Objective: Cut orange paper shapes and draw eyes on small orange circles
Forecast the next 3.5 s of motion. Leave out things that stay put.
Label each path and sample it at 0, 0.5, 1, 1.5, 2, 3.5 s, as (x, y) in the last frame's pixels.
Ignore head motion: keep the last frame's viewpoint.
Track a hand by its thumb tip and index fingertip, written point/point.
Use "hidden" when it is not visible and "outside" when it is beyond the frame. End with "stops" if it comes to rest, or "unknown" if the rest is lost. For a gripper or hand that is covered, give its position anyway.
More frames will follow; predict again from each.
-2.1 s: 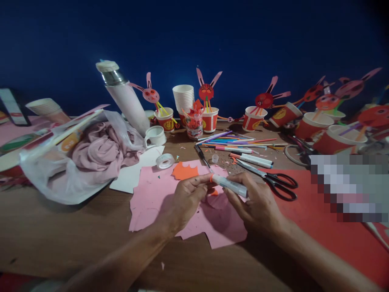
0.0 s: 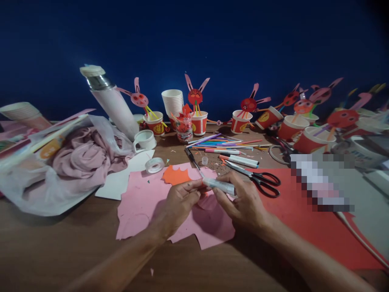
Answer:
white glue stick: (219, 186) (219, 186) (217, 188) (218, 188) (218, 186) (225, 169)
left hand: (205, 193)/(212, 183) (205, 193)/(211, 183) (206, 194)/(211, 183) (204, 192)/(209, 181) (202, 192)/(208, 181) (201, 178)/(199, 176)
right hand: (217, 189)/(216, 186) (218, 190)/(216, 186) (217, 192)/(215, 187) (218, 192)/(215, 187) (217, 192)/(216, 187) (231, 179)/(229, 167)

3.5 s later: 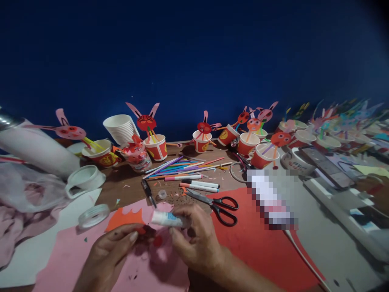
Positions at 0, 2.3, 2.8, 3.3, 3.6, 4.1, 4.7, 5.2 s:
white glue stick: (169, 220) (182, 173) (188, 169) (188, 177) (189, 177) (193, 179) stops
small orange paper circle: (145, 230) hidden (147, 225) (142, 223) (149, 224) (153, 231) (154, 243) (165, 234)
right hand: (177, 230)/(171, 217) (186, 178)/(185, 172) (194, 172)/(191, 169) (195, 177)/(191, 174) (195, 177)/(192, 174) (177, 204)/(171, 208) (170, 232)/(162, 240) (173, 226)/(172, 237)

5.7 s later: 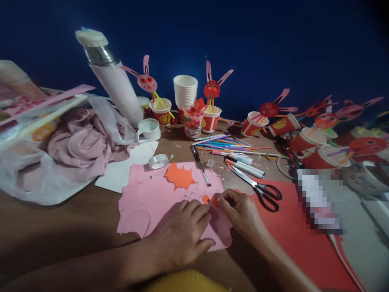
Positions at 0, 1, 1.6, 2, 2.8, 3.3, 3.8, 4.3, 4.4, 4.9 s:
left hand: (213, 244)/(213, 221) (213, 239)/(209, 221) (213, 237)/(209, 221) (214, 236)/(209, 221) (215, 233)/(211, 219) (215, 234)/(211, 219) (211, 237)/(211, 210) (210, 236)/(209, 207) (210, 235)/(210, 208) (204, 224)/(207, 212)
right hand: (219, 196)/(220, 208) (217, 196)/(217, 202) (217, 196)/(218, 203) (224, 192)/(225, 196) (222, 207)/(213, 200) stops

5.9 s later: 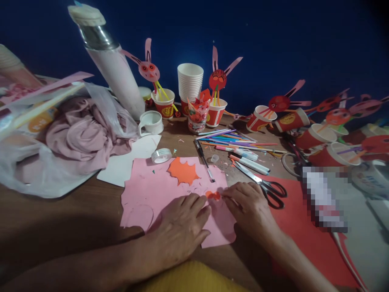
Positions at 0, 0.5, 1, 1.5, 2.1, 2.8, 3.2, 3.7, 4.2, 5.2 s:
left hand: (209, 231)/(210, 212) (209, 232)/(208, 211) (209, 233)/(209, 209) (209, 233)/(209, 208) (209, 233)/(209, 210) (209, 233)/(209, 209) (209, 232)/(210, 208) (209, 232)/(209, 210) (211, 231)/(210, 208) (215, 235)/(213, 203)
right hand: (226, 194)/(220, 195) (210, 191)/(209, 195) (209, 191)/(210, 195) (210, 192)/(208, 193) (218, 187)/(217, 192) (212, 189)/(210, 192) (212, 190)/(209, 192) (212, 189)/(209, 191) (226, 200)/(218, 197) (223, 210)/(215, 198)

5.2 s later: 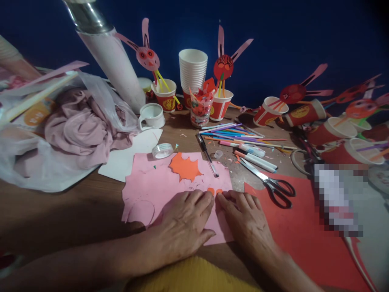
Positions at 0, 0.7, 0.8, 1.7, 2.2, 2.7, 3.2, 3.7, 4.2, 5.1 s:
right hand: (225, 208)/(217, 196) (225, 208)/(218, 196) (225, 207)/(218, 197) (242, 218)/(231, 212) (228, 217)/(219, 204) (225, 214)/(217, 204) (224, 214)/(216, 204) (224, 215)/(216, 203) (226, 215)/(216, 205) (228, 214)/(219, 201)

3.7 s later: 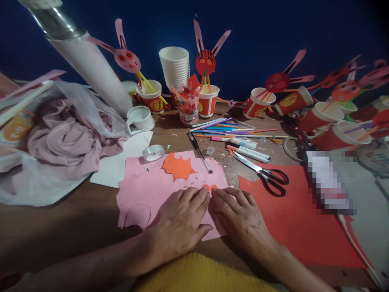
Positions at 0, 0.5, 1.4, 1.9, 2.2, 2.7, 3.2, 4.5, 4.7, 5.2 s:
left hand: (213, 226)/(211, 196) (214, 227)/(210, 197) (216, 222)/(213, 195) (216, 220)/(213, 197) (215, 224)/(213, 195) (216, 226)/(213, 196) (215, 230)/(212, 200) (211, 231)/(208, 207) (212, 231)/(208, 208) (211, 231)/(207, 214)
right hand: (220, 210)/(211, 199) (222, 209)/(212, 200) (223, 208)/(213, 197) (213, 207)/(213, 200) (215, 208)/(213, 196) (223, 207)/(216, 199) (216, 216)/(210, 203) (208, 211)/(204, 195) (207, 211)/(204, 195) (204, 216)/(202, 195)

